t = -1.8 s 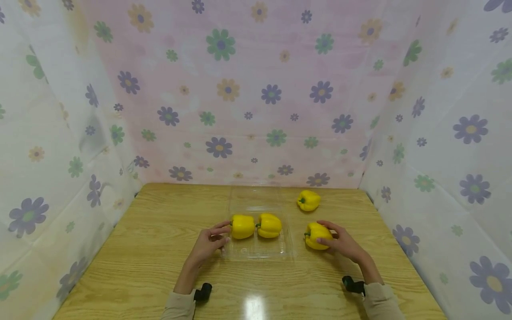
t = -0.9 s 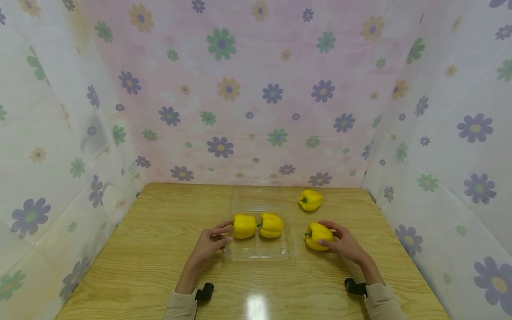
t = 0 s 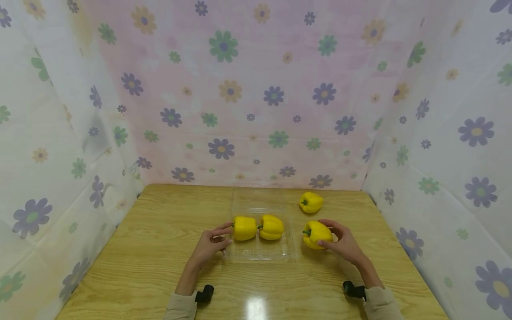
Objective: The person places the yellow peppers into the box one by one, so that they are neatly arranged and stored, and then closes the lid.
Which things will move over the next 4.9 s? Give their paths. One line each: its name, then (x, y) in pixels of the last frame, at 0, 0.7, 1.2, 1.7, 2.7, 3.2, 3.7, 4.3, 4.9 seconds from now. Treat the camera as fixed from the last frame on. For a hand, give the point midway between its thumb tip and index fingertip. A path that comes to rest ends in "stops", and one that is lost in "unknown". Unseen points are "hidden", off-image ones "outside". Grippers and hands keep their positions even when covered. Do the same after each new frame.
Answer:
yellow bell pepper: (317, 236) (309, 230) (300, 229) (287, 233) (255, 241) (247, 242) stops
right hand: (324, 232) (317, 229) (308, 228) (295, 231) (261, 236) (251, 234) (251, 236) (251, 238) (249, 243)

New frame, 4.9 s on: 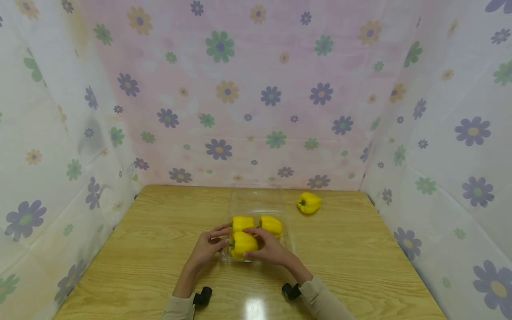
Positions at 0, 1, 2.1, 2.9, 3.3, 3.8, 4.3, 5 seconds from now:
right hand: (247, 244) (246, 243) (251, 241) (282, 226) (299, 220) (312, 212) (320, 201) (314, 205)

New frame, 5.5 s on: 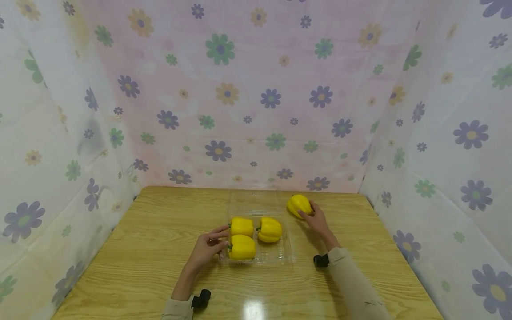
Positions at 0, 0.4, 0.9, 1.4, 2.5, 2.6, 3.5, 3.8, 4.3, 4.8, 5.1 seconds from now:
yellow bell pepper: (299, 206) (299, 206) (299, 206) (300, 203) (298, 204) (296, 205) (285, 225) (278, 232) (273, 238) (272, 242) (272, 244)
right hand: (310, 206) (308, 204) (307, 204) (306, 201) (304, 204) (304, 204) (292, 225) (287, 230) (279, 236) (277, 240) (276, 243)

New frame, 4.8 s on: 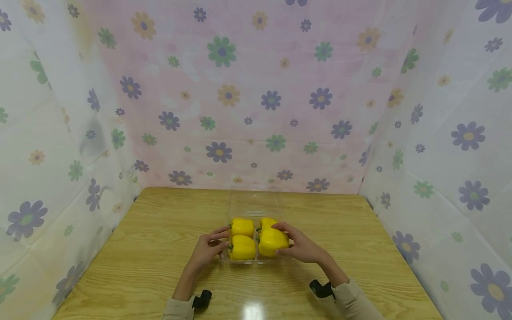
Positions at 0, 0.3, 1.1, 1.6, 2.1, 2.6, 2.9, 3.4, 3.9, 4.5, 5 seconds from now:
right hand: (277, 240) (276, 243) (275, 242) (275, 244) (275, 244) (273, 246) (274, 246) (275, 245) (278, 241) (295, 224) (298, 216)

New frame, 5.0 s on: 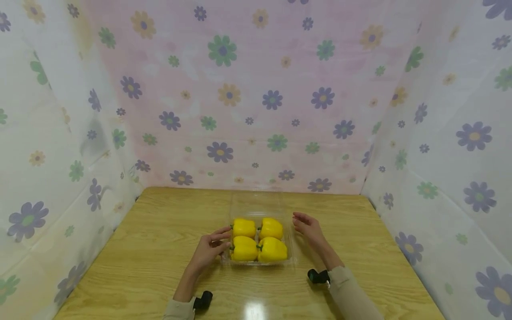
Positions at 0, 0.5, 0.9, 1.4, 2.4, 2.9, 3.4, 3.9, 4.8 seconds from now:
clear plastic box with hinged lid: (258, 231) (258, 231) (259, 231) (258, 228) (258, 220) (258, 220) (258, 220) (258, 221) (259, 225)
right hand: (299, 217) (293, 212) (291, 211) (291, 208) (291, 203) (291, 201) (293, 196) (294, 199) (296, 205)

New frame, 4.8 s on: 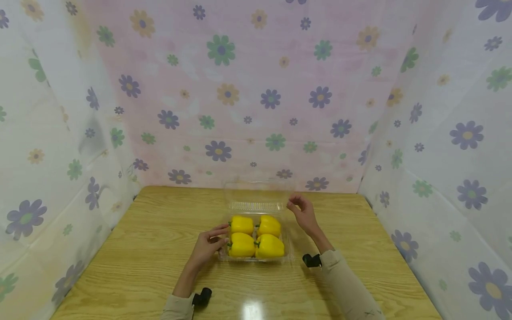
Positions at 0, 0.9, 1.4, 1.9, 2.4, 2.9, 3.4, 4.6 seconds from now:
clear plastic box with hinged lid: (257, 223) (257, 226) (257, 230) (257, 233) stops
left hand: (233, 236) (233, 237) (233, 235) (224, 228) (225, 230) (225, 232) (225, 237) (227, 247)
right hand: (293, 204) (295, 208) (297, 210) (297, 216) (298, 227) (295, 240) (294, 246) (295, 248)

